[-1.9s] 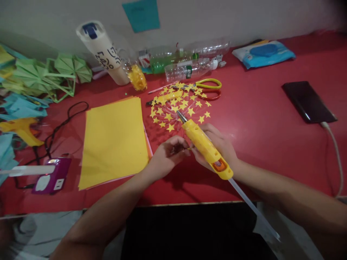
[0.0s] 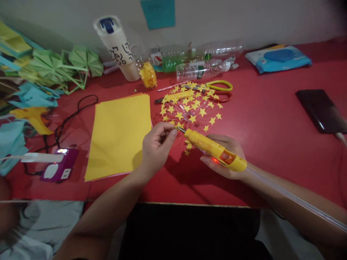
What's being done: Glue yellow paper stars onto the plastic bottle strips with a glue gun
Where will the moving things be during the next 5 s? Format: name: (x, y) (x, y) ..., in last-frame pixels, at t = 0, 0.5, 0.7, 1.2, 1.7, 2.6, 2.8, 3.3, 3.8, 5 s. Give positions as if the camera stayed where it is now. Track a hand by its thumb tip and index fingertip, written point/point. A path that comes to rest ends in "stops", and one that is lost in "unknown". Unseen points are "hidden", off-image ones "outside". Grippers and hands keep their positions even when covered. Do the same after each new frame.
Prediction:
yellow hot glue gun: (213, 149) (212, 149) (212, 148) (226, 140) (214, 147) (216, 135) (209, 133) (207, 134) (207, 133) (220, 151)
plastic bottle strip bouquet with stars: (190, 108) (190, 108) (190, 108) (190, 108) (190, 108) (187, 106) (186, 106) (185, 106) (184, 107) (182, 107)
yellow paper star: (177, 126) (177, 126) (177, 127) (184, 133) (196, 147) (194, 136) (191, 134) (191, 135) (193, 134) (192, 132)
left hand: (176, 130)/(176, 134) (176, 130)/(176, 134) (176, 130)/(176, 135) (182, 136)/(181, 138) (194, 150)/(192, 155) (184, 139)/(189, 126) (189, 141)/(190, 125) (189, 143)/(197, 133) stops
right hand: (199, 153)/(207, 160) (199, 154)/(206, 161) (199, 154)/(207, 160) (207, 142)/(210, 147) (199, 148)/(201, 150) (201, 133)/(204, 136) (195, 131)/(200, 133) (193, 133)/(197, 136) (196, 129)/(199, 135) (201, 142)/(200, 151)

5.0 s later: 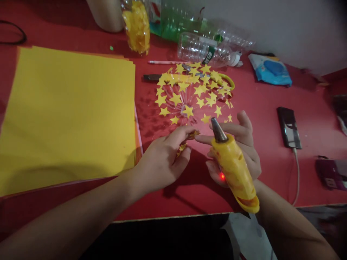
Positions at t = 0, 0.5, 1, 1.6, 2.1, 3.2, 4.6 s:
yellow hot glue gun: (235, 168) (253, 154) (271, 141) (268, 118) (256, 123) (257, 152) (247, 165)
plastic bottle strip bouquet with stars: (193, 97) (192, 96) (197, 97) (200, 101) stops
yellow paper star: hidden hidden hidden hidden (180, 144) (193, 147) (178, 134)
left hand: (188, 150)/(200, 133) (186, 146)/(194, 125) (180, 144)/(193, 128) (183, 151)/(181, 151) (177, 149)/(180, 145) (192, 153)/(190, 155) (174, 137)/(175, 144)

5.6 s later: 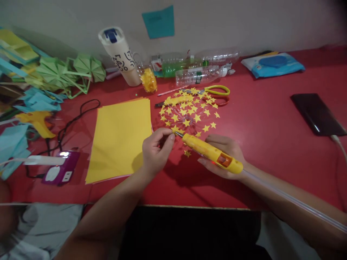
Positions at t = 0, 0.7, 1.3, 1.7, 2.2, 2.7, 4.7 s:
yellow hot glue gun: (209, 152) (209, 151) (219, 148) (218, 151) (213, 141) (238, 125) (240, 148)
yellow paper star: (175, 131) (175, 132) (194, 151) (195, 152) (192, 135) (194, 131) (200, 135)
left hand: (172, 135)/(175, 140) (172, 135)/(175, 139) (192, 152)/(190, 154) (192, 151)/(190, 158) (187, 150)/(191, 134) (197, 156)/(204, 139) (196, 150)/(203, 135)
right hand: (197, 157)/(207, 162) (196, 156)/(207, 162) (201, 147)/(202, 148) (199, 151)/(201, 152) (198, 136)/(202, 140) (212, 131)/(216, 133) (205, 145)/(213, 146)

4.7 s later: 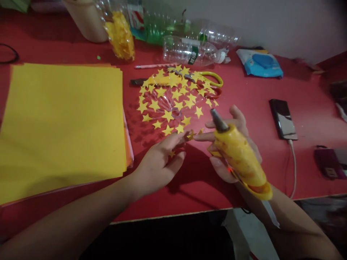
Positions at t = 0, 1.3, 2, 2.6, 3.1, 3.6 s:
yellow hot glue gun: (241, 159) (265, 125) (251, 99) (255, 95) (250, 98) (235, 105)
plastic bottle strip bouquet with stars: (176, 101) (180, 102) (177, 108) (174, 106) (174, 106) (174, 109)
yellow paper star: (190, 135) (177, 127) hidden hidden hidden hidden
left hand: (184, 153)/(192, 134) (174, 147)/(182, 136) (132, 97)/(130, 98) (138, 120)/(133, 107) (130, 103)/(120, 91) (158, 122)/(156, 109)
right hand: (198, 150)/(205, 150) (225, 129)/(215, 129) (229, 103)/(225, 101) (237, 97)/(229, 105) (245, 112)/(243, 106) (236, 110)/(232, 99)

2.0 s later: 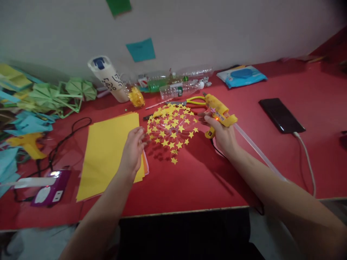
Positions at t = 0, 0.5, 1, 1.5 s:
left hand: (143, 129)/(143, 129) (149, 140)/(146, 133) (143, 131)/(138, 126) (161, 139)/(160, 131)
right hand: (205, 117)/(204, 116) (207, 112)/(207, 118) (225, 120)/(223, 115) (221, 119)/(216, 111)

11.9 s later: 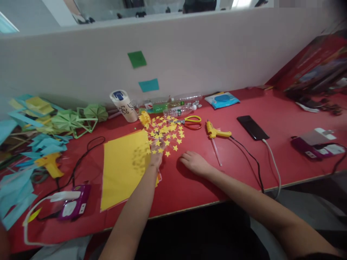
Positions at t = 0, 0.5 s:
right hand: (181, 161)/(179, 164) (184, 142)/(183, 142)

